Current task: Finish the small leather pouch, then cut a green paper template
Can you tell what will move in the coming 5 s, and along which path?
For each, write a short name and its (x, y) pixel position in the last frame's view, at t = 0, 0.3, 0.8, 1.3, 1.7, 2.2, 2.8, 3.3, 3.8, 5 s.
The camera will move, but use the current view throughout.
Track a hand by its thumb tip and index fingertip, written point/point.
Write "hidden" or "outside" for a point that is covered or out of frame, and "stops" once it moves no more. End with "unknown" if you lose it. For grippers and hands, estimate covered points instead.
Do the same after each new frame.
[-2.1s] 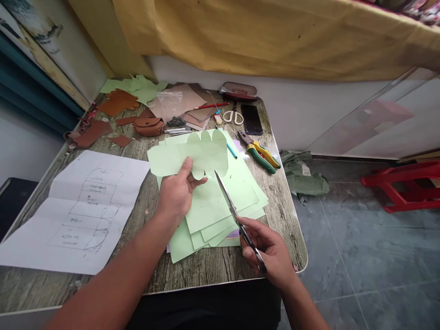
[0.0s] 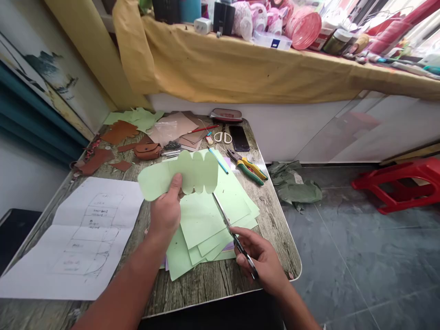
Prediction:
green paper template: (180, 175) (171, 171) (175, 172) (174, 173) (173, 173) (174, 173) (195, 183) (191, 186) (198, 189) (198, 185)
long black-handled scissors: (233, 234) (231, 231) (231, 232) (230, 232) (230, 233) (231, 234) (240, 210) (243, 202) (237, 208) (242, 201)
left hand: (184, 179)/(179, 178) (172, 172)/(177, 172) (175, 172)/(180, 171) (173, 171)/(180, 172) (171, 171)/(180, 170) (172, 172)/(180, 170) (198, 181)/(194, 175) (205, 189)/(199, 173) (207, 186)/(203, 175) (196, 181)/(194, 180)
right hand: (235, 257)/(228, 232) (235, 256)/(227, 230) (231, 254)/(225, 230) (230, 253)/(226, 230) (230, 258)/(225, 233) (230, 259)/(225, 233) (237, 218)/(233, 208) (236, 207)/(234, 208) (229, 214)/(227, 207) (234, 209)/(231, 194)

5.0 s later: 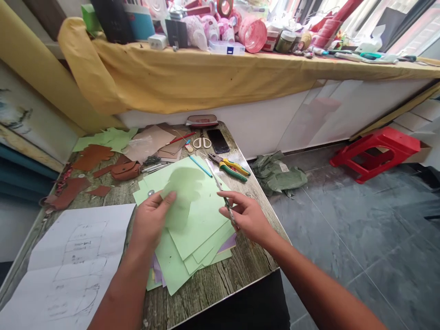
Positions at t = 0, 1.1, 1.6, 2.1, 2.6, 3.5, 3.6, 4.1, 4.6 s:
long black-handled scissors: (225, 201) (216, 210) stops
left hand: (177, 191)/(178, 191) (179, 194)/(180, 198) (181, 194)/(182, 197) (183, 195)/(184, 198) (185, 195)/(188, 200) (185, 196)/(187, 204) (185, 196)/(187, 208) (187, 196)/(186, 196) (181, 192)/(182, 191)
right hand: (218, 210)/(215, 196) (213, 225)/(213, 201) (212, 229)/(212, 202) stops

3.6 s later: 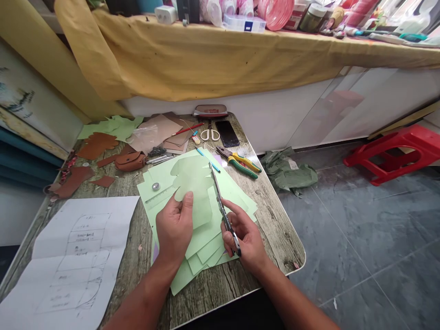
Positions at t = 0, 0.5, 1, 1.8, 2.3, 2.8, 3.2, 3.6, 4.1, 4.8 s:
green paper template: (192, 189) (196, 191) (194, 191) (191, 190) (193, 192) (194, 194) (197, 195) (202, 196) stops
long black-handled scissors: (223, 211) (224, 211) (223, 212) (222, 211) (221, 212) (219, 207) (218, 205) (222, 199) stops
left hand: (191, 193)/(193, 205) (193, 192)/(192, 192) (187, 188)/(188, 187) (182, 187)/(184, 186) (185, 187)/(187, 188) (187, 189)/(189, 187) (190, 189)/(193, 188) (198, 192)/(198, 188) stops

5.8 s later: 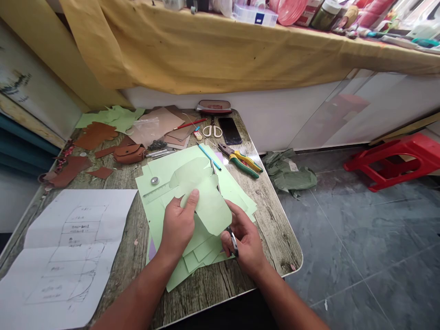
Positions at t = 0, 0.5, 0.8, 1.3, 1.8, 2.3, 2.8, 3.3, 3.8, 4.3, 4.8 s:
green paper template: (202, 192) (203, 193) (203, 193) (201, 192) (194, 190) stops
long black-handled scissors: (221, 195) (222, 196) (223, 196) (223, 201) (222, 210) stops
left hand: (198, 188)/(199, 184) (199, 189)/(199, 185) (200, 189)/(200, 185) (198, 188)/(197, 183) (189, 184)/(188, 182) stops

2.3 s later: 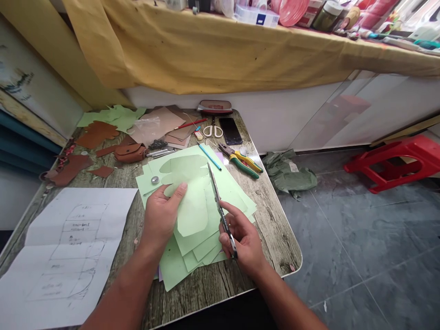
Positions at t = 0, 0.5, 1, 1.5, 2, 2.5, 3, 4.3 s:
left hand: (188, 183)/(186, 181) (190, 183)/(188, 182) (189, 183)/(187, 181) (189, 183)/(186, 183) (190, 182)/(187, 181) (191, 183)/(188, 182) (190, 183)/(187, 181) (196, 186)/(190, 180)

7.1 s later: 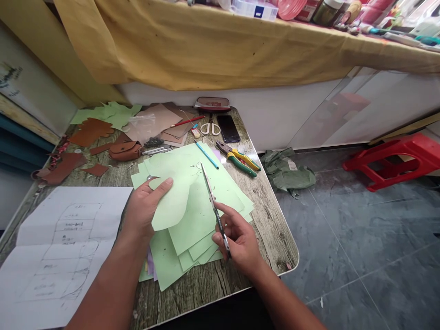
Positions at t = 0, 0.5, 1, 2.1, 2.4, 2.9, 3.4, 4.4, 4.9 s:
green paper template: (173, 185) (171, 185) (175, 182) (168, 175) (179, 185) (178, 180) stops
long black-handled scissors: (215, 210) (214, 211) (225, 208) (218, 208) (218, 208) (218, 223) (219, 228) (216, 231) (212, 231)
left hand: (175, 178)/(174, 177) (175, 179)/(174, 176) (172, 176)/(175, 179) (156, 176)/(174, 170) (165, 179)/(177, 175) (168, 180)/(169, 185) (170, 183)/(168, 185) (167, 183)/(169, 183) (164, 184)/(169, 183)
right hand: (210, 234)/(212, 204) (211, 238)/(210, 205) (220, 219)/(221, 199) (211, 217)/(215, 198) (212, 220)/(215, 199) (218, 243)/(214, 214) (220, 253)/(215, 222) (214, 256)/(211, 224) (211, 260)/(209, 226)

